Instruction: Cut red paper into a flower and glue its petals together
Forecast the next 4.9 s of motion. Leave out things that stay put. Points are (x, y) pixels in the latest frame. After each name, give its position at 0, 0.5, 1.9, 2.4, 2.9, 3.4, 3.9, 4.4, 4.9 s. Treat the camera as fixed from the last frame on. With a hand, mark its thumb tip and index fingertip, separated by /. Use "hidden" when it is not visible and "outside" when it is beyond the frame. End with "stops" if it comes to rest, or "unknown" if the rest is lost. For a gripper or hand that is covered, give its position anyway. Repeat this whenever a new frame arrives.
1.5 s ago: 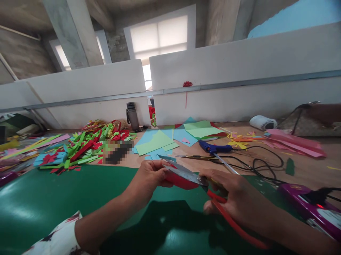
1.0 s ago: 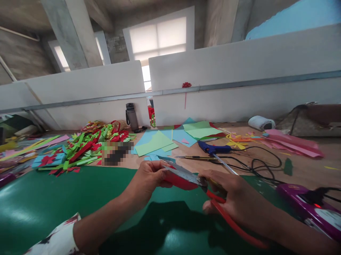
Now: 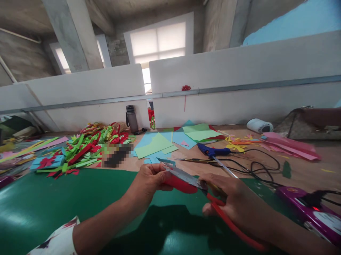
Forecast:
scissors with red and yellow handles: (207, 191) (209, 189) (206, 189) (205, 187) (205, 188) (205, 189) (205, 189) (205, 189) (214, 165)
left hand: (176, 172)/(175, 175) (175, 170)/(171, 173) (172, 168)/(169, 172) (170, 169)/(167, 173) (170, 168)/(166, 172) (170, 168)/(165, 172) (170, 168)/(166, 171) (171, 169)/(167, 172) (172, 167)/(166, 168)
right hand: (209, 206)/(205, 194) (216, 208)/(202, 190) (206, 205)/(201, 199) (202, 200)/(197, 194) (203, 203)/(195, 195) (203, 205)/(195, 198) (205, 207)/(199, 202) (213, 212)/(200, 205) (203, 181)/(204, 157)

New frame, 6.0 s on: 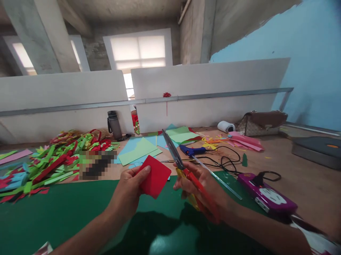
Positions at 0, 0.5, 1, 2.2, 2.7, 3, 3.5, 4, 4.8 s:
red paper square: (155, 177) (143, 168) (143, 169) (143, 168) (143, 168) (143, 169) (144, 169) (144, 170) (148, 176)
scissors with red and yellow handles: (182, 169) (181, 179) (181, 182) (180, 182) (180, 182) (180, 182) (182, 183) (182, 184) (180, 185)
left hand: (155, 166)/(157, 169) (142, 161)/(142, 157) (142, 161)/(140, 157) (143, 161)/(141, 157) (143, 161)/(142, 157) (143, 161)/(142, 157) (144, 161)/(141, 158) (143, 162)/(141, 158) (150, 166)/(148, 164)
right hand: (177, 181)/(173, 167) (184, 191)/(175, 185) (185, 194)/(174, 187) (179, 193)/(171, 186) (181, 192)/(173, 186) (178, 195)/(173, 189) (178, 196)/(176, 192) (181, 195)/(173, 191) (185, 196)/(175, 195)

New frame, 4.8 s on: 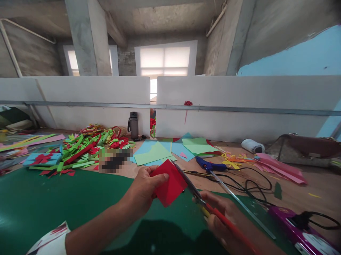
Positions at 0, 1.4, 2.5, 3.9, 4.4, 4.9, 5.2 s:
red paper square: (168, 183) (168, 183) (179, 197) (190, 181) (189, 183) (190, 190) (190, 189)
scissors with red and yellow handles: (202, 202) (204, 203) (204, 193) (223, 212) stops
left hand: (171, 173)/(168, 170) (171, 174)/(168, 172) (183, 189)/(178, 184) (188, 186)/(188, 191) (184, 182)/(181, 190) (185, 180)/(185, 186) (186, 182)/(185, 189)
right hand: (210, 215)/(193, 210) (207, 212)/(199, 215) (207, 198)/(203, 192) (197, 186)/(194, 192) (195, 189)/(195, 198) (194, 192)/(189, 193) (197, 188)/(197, 196)

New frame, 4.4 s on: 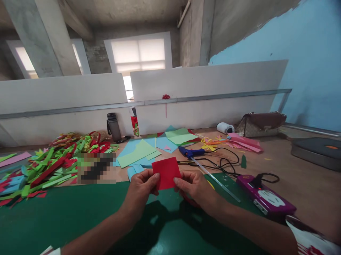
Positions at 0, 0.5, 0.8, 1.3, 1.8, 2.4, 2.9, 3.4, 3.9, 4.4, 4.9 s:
red paper square: (166, 174) (168, 180) (168, 179) (167, 182) (167, 183) (169, 176) (155, 161) (141, 154) (142, 155) (140, 156) (139, 156)
scissors with red and yellow handles: (193, 194) (193, 194) (193, 194) (193, 194) (193, 194) (193, 194) (184, 181) (180, 169) (178, 181) (181, 189) (181, 188)
left hand: (162, 173)/(161, 182) (162, 172)/(165, 177) (163, 174)/(164, 180) (160, 170)/(162, 176) (166, 177)/(165, 177) (169, 181)/(170, 181) (152, 162)/(151, 163) (135, 156)/(138, 153) (135, 157)/(141, 154) (136, 154)/(139, 154) (133, 150)/(137, 151)
right hand: (172, 178)/(173, 186) (171, 181)/(167, 183) (173, 176)/(174, 184) (172, 176)/(173, 183) (172, 177)/(179, 186) (173, 179)/(170, 179) (192, 188)/(187, 180) (184, 179)/(183, 167) (189, 188)/(177, 188) (193, 199)/(173, 193) (187, 196)/(175, 193)

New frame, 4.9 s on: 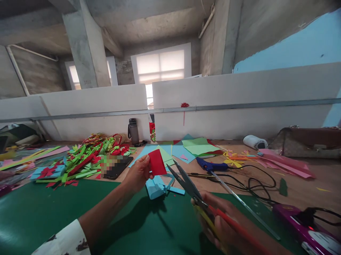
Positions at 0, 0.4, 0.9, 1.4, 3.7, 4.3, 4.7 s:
red paper square: (157, 162) (158, 163) (162, 171) (161, 167) (154, 163) stops
scissors with red and yellow handles: (204, 204) (202, 204) (200, 202) (203, 198) hidden (207, 196) (207, 195)
left hand: (153, 155)/(156, 158) (153, 155)/(157, 156) (156, 159)/(156, 167) (156, 157)/(157, 165) (152, 164)/(152, 161) stops
right hand: (211, 214)/(194, 209) (210, 210)/(192, 208) (209, 206)/(187, 202) (206, 205)/(192, 200) unknown

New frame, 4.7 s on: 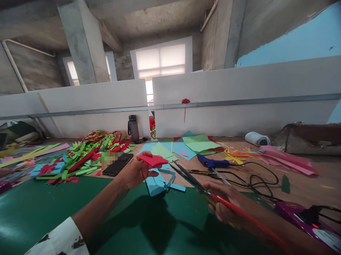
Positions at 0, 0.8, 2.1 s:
red paper square: (153, 161) (159, 166) (157, 164)
left hand: (150, 160)/(152, 157) (158, 165)/(160, 163) (156, 162)/(158, 163)
right hand: (208, 202)/(198, 196) (211, 210)/(199, 202) (214, 212)/(199, 203)

